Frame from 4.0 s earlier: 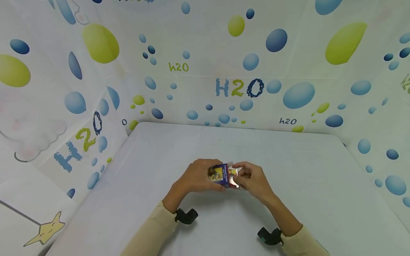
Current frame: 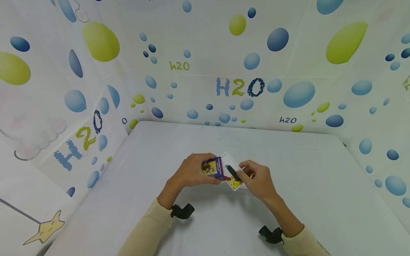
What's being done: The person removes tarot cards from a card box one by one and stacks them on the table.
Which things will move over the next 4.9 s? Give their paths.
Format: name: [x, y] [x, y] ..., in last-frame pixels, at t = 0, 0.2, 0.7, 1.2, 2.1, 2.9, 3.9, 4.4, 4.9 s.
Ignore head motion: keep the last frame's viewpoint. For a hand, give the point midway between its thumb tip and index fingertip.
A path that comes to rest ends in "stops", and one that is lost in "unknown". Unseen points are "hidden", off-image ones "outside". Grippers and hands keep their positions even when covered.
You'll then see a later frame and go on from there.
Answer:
tarot card with black-cloaked figure: [233, 172] [233, 173] [235, 175] [236, 176] [241, 170] [246, 165] [247, 174] stops
right hand: [232, 170] [231, 169] [232, 168] [234, 171] [242, 166] [248, 163] [246, 168] stops

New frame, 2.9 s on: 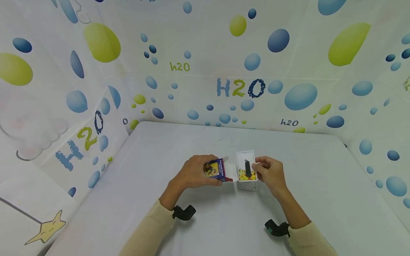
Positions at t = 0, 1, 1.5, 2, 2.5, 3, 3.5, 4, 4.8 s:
tarot card with black-cloaked figure: [247, 166] [247, 174] [247, 176] [247, 176] stops
right hand: [248, 163] [246, 168] [246, 170] [246, 170] [247, 170] [248, 173] stops

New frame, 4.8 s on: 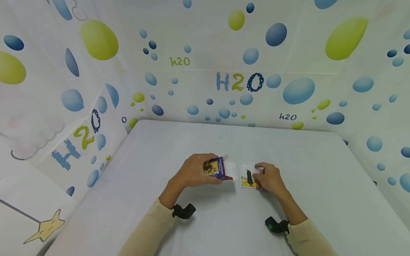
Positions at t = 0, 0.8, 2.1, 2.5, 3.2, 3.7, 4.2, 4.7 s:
tarot card with black-cloaked figure: [249, 176] [247, 177] [246, 184] stops
right hand: [250, 171] [249, 171] [231, 167] [225, 173] [223, 176] [224, 172] stops

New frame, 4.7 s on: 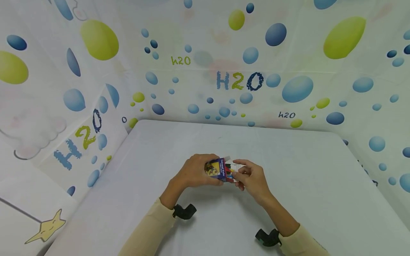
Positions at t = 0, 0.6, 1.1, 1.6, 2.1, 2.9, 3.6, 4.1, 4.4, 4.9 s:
right hand: [227, 167] [230, 167] [232, 168] [233, 169] [235, 170] [238, 172] [241, 171] [238, 169] [234, 167] [230, 167]

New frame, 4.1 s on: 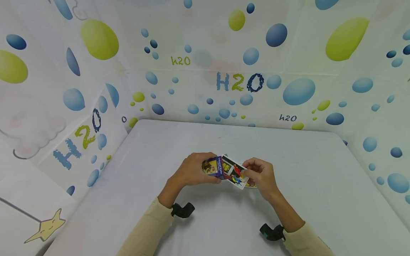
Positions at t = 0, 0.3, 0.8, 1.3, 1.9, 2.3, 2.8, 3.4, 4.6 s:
tarot card with colorful figures and yellow coins: [234, 172] [235, 173] [235, 173] [236, 174] [238, 176] [241, 168] [247, 164] [250, 164] [250, 172]
right hand: [238, 169] [234, 168] [230, 167] [234, 169] [237, 173] [243, 164] [248, 162] [251, 161] [249, 169]

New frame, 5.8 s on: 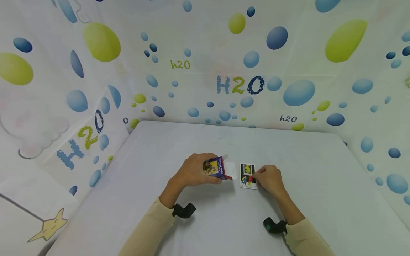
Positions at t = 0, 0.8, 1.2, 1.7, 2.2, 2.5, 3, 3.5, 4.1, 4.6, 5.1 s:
right hand: [250, 176] [251, 174] [252, 171] [244, 166] [227, 166] [223, 167] [223, 169] [223, 170] [224, 169] stops

